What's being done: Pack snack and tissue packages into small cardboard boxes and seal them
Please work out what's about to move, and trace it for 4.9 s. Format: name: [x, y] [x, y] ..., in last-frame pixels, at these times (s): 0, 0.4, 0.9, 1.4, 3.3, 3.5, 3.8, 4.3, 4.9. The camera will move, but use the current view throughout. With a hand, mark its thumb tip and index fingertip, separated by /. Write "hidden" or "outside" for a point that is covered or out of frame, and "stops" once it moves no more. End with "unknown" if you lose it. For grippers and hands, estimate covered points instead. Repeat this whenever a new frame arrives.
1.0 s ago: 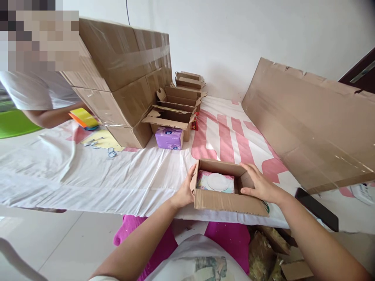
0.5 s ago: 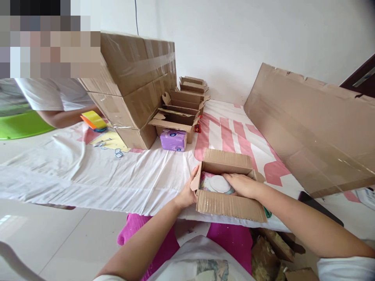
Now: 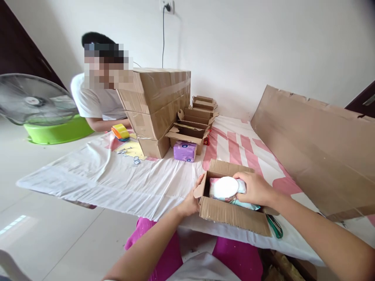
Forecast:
small open cardboard box: [232, 199] [178, 162] [199, 153] stops
pink wet wipes pack: [229, 190] [256, 187] [234, 207] [243, 192] [187, 184] [187, 184] [187, 188] stops
left hand: [210, 206]/[202, 173] [164, 176]/[152, 152] [189, 199]/[186, 191] [234, 194]/[227, 176] [183, 185]/[166, 167] [183, 183]/[171, 169] [182, 193]/[172, 181] [186, 197]/[186, 191] [186, 202]/[186, 190]
right hand: [239, 195]/[233, 182] [270, 195]/[271, 182] [247, 221]/[256, 204] [250, 208]/[260, 192] [203, 200]/[202, 186] [203, 200]/[202, 186] [203, 201]/[202, 188] stops

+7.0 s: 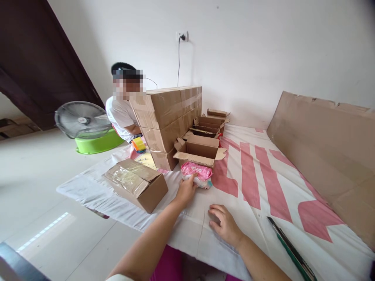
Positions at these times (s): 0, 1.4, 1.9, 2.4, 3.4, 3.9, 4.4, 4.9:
small taped cardboard box: [135, 184] [135, 184] [160, 193] [242, 225] [238, 227] [234, 230] [233, 230] [238, 228]
green utility knife: [291, 250] [291, 250] [291, 250] [291, 250] [290, 268] [231, 210] [264, 224] [337, 255]
left hand: [195, 185]/[198, 175] [187, 192]/[188, 179] [137, 185]/[134, 185] [210, 229]/[205, 210] [208, 235]/[208, 216] stops
right hand: [211, 222]/[207, 213] [211, 220]/[208, 216] [215, 213]/[213, 200] [274, 224]/[272, 218] [272, 218]/[274, 217] [231, 209]/[231, 207] [237, 215]/[234, 217] [279, 231]/[280, 237]

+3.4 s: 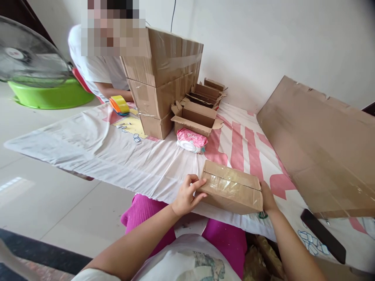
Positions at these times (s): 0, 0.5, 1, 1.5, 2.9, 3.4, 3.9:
green utility knife: [262, 214] [232, 174] [257, 185] [300, 204] hidden [270, 217] [270, 217]
left hand: [205, 194]/[206, 179] [207, 195]/[208, 179] [207, 194]/[208, 180] [207, 193]/[208, 179] [198, 183]/[197, 175] [199, 179]/[202, 178] [196, 178]/[198, 180]
right hand: [253, 184]/[254, 184] [229, 174]/[227, 173] [233, 179]/[228, 181] [262, 191]/[261, 195] [248, 201]/[244, 190] [246, 207]/[241, 195] [249, 209]/[246, 213]

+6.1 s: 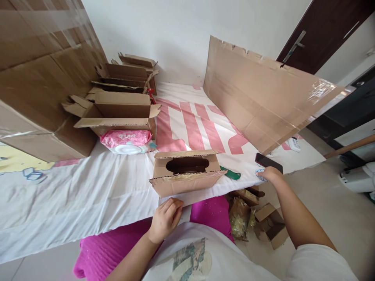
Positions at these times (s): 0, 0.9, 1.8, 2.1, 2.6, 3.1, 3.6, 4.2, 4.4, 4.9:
small taped cardboard box: [187, 172] [191, 178] [192, 169] [192, 171] [189, 170] [188, 169] [190, 174] [186, 170] [185, 169] [106, 160]
bunch of flat snack packets: hidden [164, 177] [164, 177] [164, 177] [164, 177] [164, 177] [167, 186] [163, 183] [159, 187] [198, 164]
left hand: [179, 206]/[184, 206] [160, 199]/[161, 202] [164, 195]/[173, 188] [168, 191]/[176, 177] [171, 194]/[151, 166] [166, 196]/[151, 156] [168, 207]/[149, 170] [167, 205]/[150, 165] [167, 205]/[148, 166] [78, 195]/[38, 160]
right hand: [257, 171]/[263, 173] [202, 177]/[195, 175] [209, 159]/[202, 144] [207, 161]/[202, 146] [212, 184]/[204, 145] [211, 179]/[202, 147] [207, 185]/[190, 178] [196, 170]/[192, 172] [198, 165]/[195, 168] [231, 155]/[229, 155]

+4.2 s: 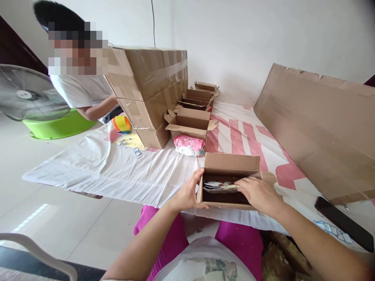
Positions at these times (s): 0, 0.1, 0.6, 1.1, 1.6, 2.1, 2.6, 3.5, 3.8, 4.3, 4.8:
small taped cardboard box: [230, 183] [230, 182] [176, 155] [176, 152] stops
bunch of flat snack packets: [223, 187] [225, 190] [262, 183] [237, 199] [240, 204] [252, 148] [254, 165] [239, 196] [236, 196] [236, 195] [232, 199]
left hand: [208, 209]/[203, 168] [208, 209]/[202, 168] [158, 173]/[149, 145] [187, 193]/[183, 181] [216, 209]/[218, 199] [232, 150]/[225, 150] unknown
right hand: [240, 187]/[235, 187] [244, 183]/[239, 184] [286, 186]/[282, 185] [247, 201]/[250, 189] [244, 210]/[243, 201] [252, 159]/[252, 157] [253, 175]/[254, 173] [248, 188]/[246, 185] [243, 189]/[244, 185] [241, 188]/[244, 187] [239, 196]/[243, 196]

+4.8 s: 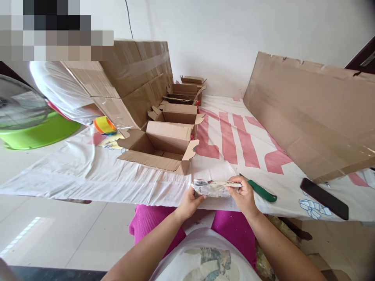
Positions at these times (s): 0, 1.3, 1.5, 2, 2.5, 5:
bunch of flat snack packets: [214, 188] [180, 186] [166, 181] [161, 176] [164, 173] [163, 172]
left hand: [207, 195]/[204, 183] [168, 191]/[167, 181] [156, 185]/[155, 175] [153, 178]/[151, 169] [155, 173]/[153, 167] [167, 176]/[155, 172]
right hand: [227, 186]/[231, 185] [216, 195]/[215, 192] [216, 194]/[215, 192] [216, 194]/[215, 192] [216, 193]/[215, 192] [330, 199]/[335, 200]

